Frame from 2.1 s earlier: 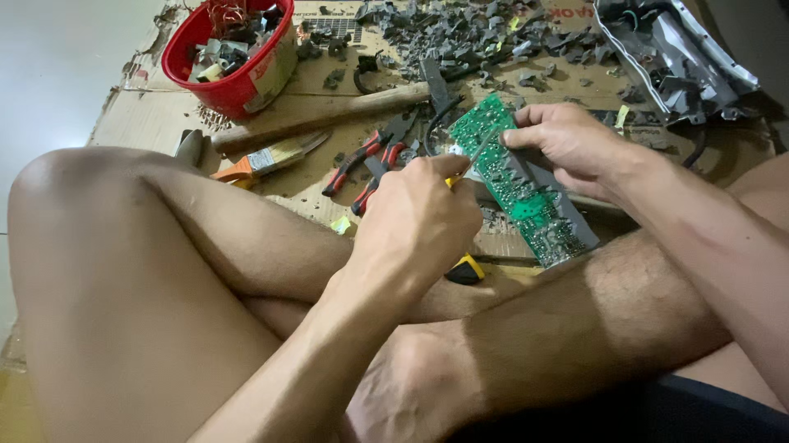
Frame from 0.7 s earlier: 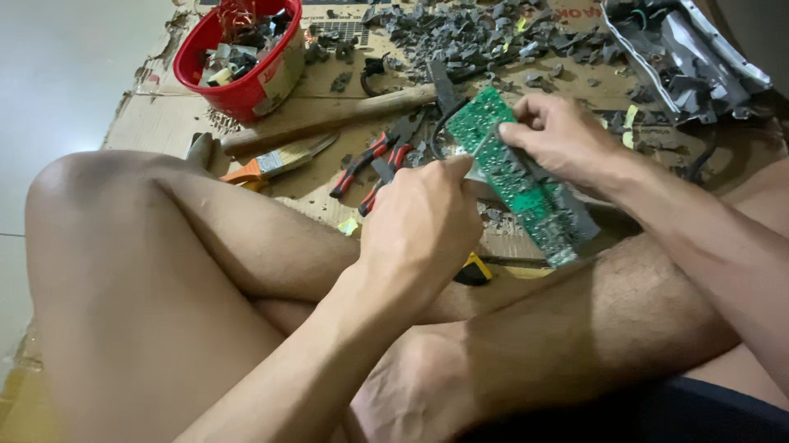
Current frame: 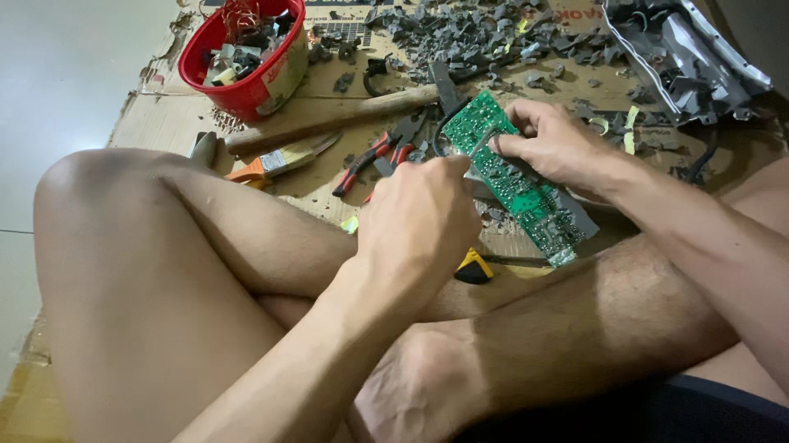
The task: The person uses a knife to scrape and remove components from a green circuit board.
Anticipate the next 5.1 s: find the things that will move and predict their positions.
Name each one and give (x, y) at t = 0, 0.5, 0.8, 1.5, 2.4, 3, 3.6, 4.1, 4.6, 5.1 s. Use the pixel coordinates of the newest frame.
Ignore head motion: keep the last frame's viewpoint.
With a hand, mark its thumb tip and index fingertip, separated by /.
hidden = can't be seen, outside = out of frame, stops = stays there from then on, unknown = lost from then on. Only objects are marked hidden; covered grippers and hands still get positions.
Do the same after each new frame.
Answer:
green circuit board with beige side: (518, 180) (538, 154) (530, 170) (527, 186) (536, 186) (536, 184) (538, 181) (536, 183) (537, 184) (544, 190)
red and yellow screwdriver: (469, 158) (465, 182) (431, 197) (448, 193) (455, 191) (440, 202) (467, 220) (464, 187) (443, 201) (443, 198)
left hand: (453, 191)/(465, 193) (475, 151)/(469, 151) (442, 215)/(440, 190) (457, 201)/(474, 185) (458, 194)/(470, 192) (452, 179)/(459, 194) (468, 186)/(464, 187) (465, 199)/(477, 205) (456, 183)/(470, 199) (454, 180)/(459, 196)
right hand: (488, 149)/(490, 143) (507, 123)/(502, 104) (498, 148)/(505, 127) (498, 158)/(507, 152) (498, 170)/(502, 168) (498, 159)/(512, 118) (497, 143)/(510, 150) (497, 167)/(512, 166) (502, 164)/(510, 164) (496, 159)/(525, 161)

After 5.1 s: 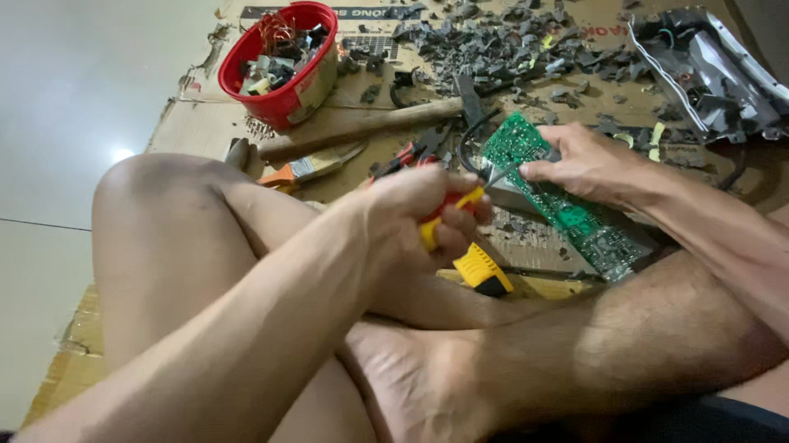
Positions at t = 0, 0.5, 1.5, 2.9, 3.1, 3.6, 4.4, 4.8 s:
green circuit board with beige side: (562, 199) (559, 191) (539, 112) (542, 173) (544, 170) (549, 172) (545, 190) (551, 187)
red and yellow screwdriver: (464, 204) (465, 207) (410, 180) (400, 192) (394, 185) (391, 160) (382, 158) (348, 179)
yellow utility knife: (476, 263) (476, 263) (476, 263) (476, 263) (430, 196) (415, 202) (409, 196) (409, 196)
left hand: (475, 187)/(480, 203) (486, 191)/(491, 202) (426, 174)/(427, 164) (474, 229)/(444, 219) (458, 221)/(437, 199) (396, 173)/(370, 161) (382, 199)/(374, 171) (403, 222)/(388, 201)
right hand: (515, 168)/(543, 171) (516, 163)/(526, 162) (545, 132)/(548, 120) (522, 160)/(540, 152) (519, 159)/(537, 149) (542, 198)/(547, 149) (531, 209)/(541, 155) (539, 208)/(576, 146)

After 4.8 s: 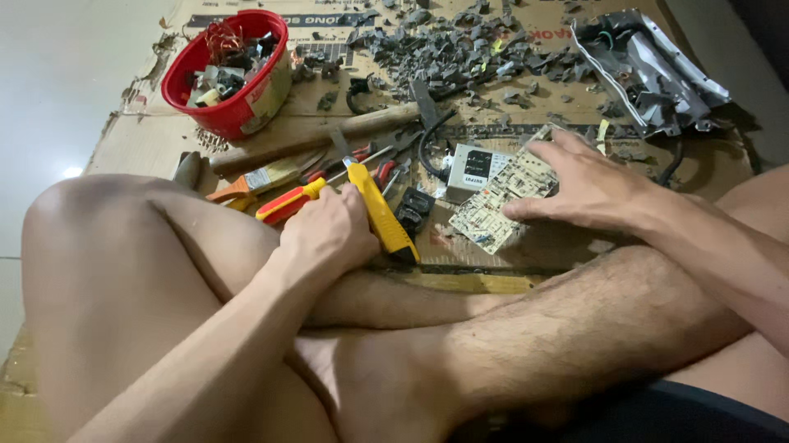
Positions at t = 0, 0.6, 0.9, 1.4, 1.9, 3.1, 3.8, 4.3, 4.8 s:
green circuit board with beige side: (512, 191) (503, 182) (505, 182) (504, 182) (501, 181) (506, 173) (503, 173) (499, 163) (497, 160)
yellow utility knife: (375, 204) (401, 163) (388, 195) stops
small orange-handled screwdriver: (391, 182) (435, 202) (455, 211) (465, 213) (459, 217) (470, 212) (457, 216) stops
left hand: (369, 232)/(354, 211) (436, 204)/(410, 229) (427, 244)/(438, 232) (446, 243)/(459, 225) (442, 239)/(457, 234) (476, 228)/(477, 219) (453, 232)/(457, 233) (452, 231)/(455, 225) (457, 235)/(459, 240)
right hand: (500, 212)/(533, 150) (496, 202)/(514, 133) (491, 207)/(518, 140) (490, 210)/(515, 140) (485, 212)/(510, 144) (492, 207)/(519, 145) (489, 226)/(494, 193) (485, 224)/(495, 177) (483, 230)/(492, 184)

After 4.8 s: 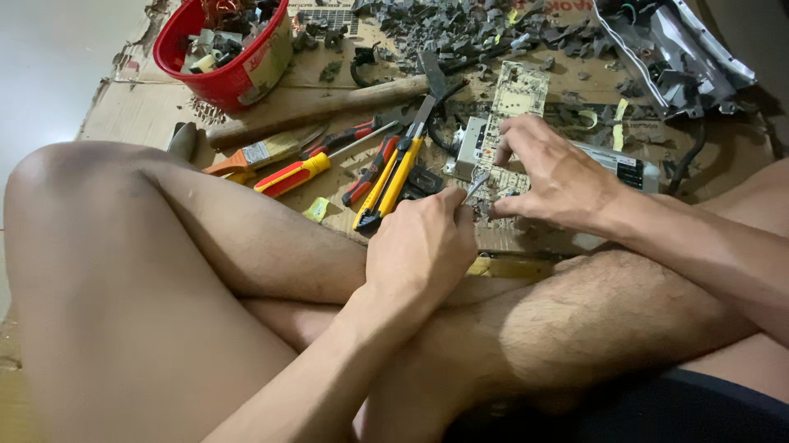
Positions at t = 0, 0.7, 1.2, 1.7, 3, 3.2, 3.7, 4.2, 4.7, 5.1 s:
green circuit board with beige side: (508, 138) (511, 133) (511, 125) (507, 136) (506, 138) (506, 131) (507, 129) (497, 135) (494, 131) (496, 128)
small orange-handled screwdriver: (469, 193) (468, 186) (471, 164) (456, 170) hidden hidden (455, 164) (455, 183) (463, 189) (462, 162)
left hand: (465, 215)/(466, 221) (474, 208)/(466, 202) (456, 196)/(458, 183) (440, 200)/(443, 201) (460, 193)/(453, 200) (483, 175)/(466, 194) (445, 181)/(439, 183) (451, 200)/(447, 192) (458, 207)/(454, 199) (461, 195)/(465, 184)
right hand: (490, 211)/(501, 163) (497, 195)/(513, 125) (493, 157)/(515, 134) (493, 169)/(508, 92) (482, 177)/(503, 110) (487, 178)/(503, 110) (483, 167)/(502, 135) (478, 198)/(495, 156) (480, 191)/(494, 160) (487, 173)/(508, 122)

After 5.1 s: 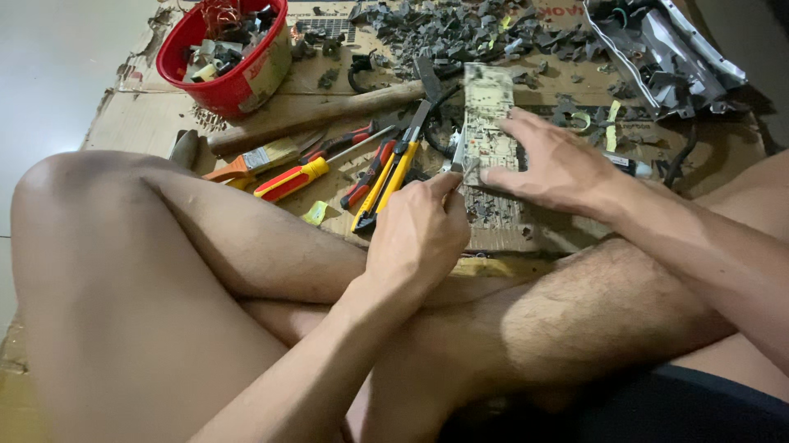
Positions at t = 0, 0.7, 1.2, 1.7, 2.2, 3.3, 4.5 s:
small orange-handled screwdriver: (456, 166) (462, 158) (479, 164) (484, 150) (459, 180) (463, 184) (470, 165)
left hand: (455, 198)/(460, 188) (484, 185)/(483, 195) (486, 197)/(492, 189) (476, 167)/(486, 170) (463, 196)/(463, 183) (459, 205)/(465, 194) (453, 188)/(464, 184)
right hand: (482, 177)/(502, 127) (480, 182)/(498, 132) (486, 182)/(503, 132) (500, 178)/(498, 138) (498, 146)/(502, 137) (484, 141)/(494, 141) (483, 163)/(499, 126)

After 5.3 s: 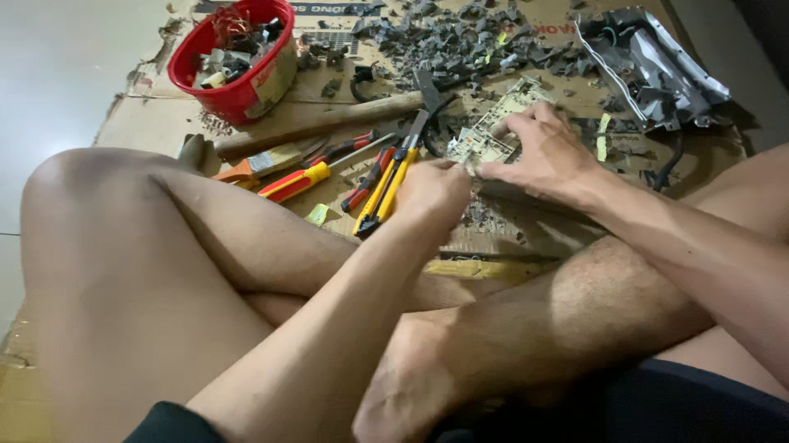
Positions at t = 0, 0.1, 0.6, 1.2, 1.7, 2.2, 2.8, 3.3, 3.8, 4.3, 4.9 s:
green circuit board with beige side: (496, 130) (498, 132) (499, 148) (507, 123) (601, 94) (536, 150) (521, 167) (520, 167) (522, 173) (514, 170) (507, 174)
red and yellow screwdriver: (314, 174) (314, 174) (314, 174) (314, 174) (269, 188) (311, 182) (429, 236) (478, 162) (462, 152) (427, 214) (432, 186)
small orange-handled screwdriver: hidden hidden hidden (369, 146) (368, 172) stops
left hand: (458, 178)/(471, 185) (458, 178)/(464, 187) (403, 159)/(409, 173) (346, 179)/(345, 162) (337, 168)/(325, 180) (331, 114)/(331, 113) (471, 194)/(470, 192) (479, 182)/(485, 180) (469, 196)/(469, 203) (460, 188)/(455, 185) (449, 190)/(440, 175)
right hand: (476, 169)/(498, 136) (479, 169)/(502, 134) (478, 167)/(515, 126) (517, 124)/(511, 128) (629, 33)/(620, 46) (532, 102)/(542, 110) (500, 143)/(516, 139) (488, 149)/(488, 142) (497, 145)/(506, 116) (509, 151)/(510, 145) (511, 141)/(502, 140)

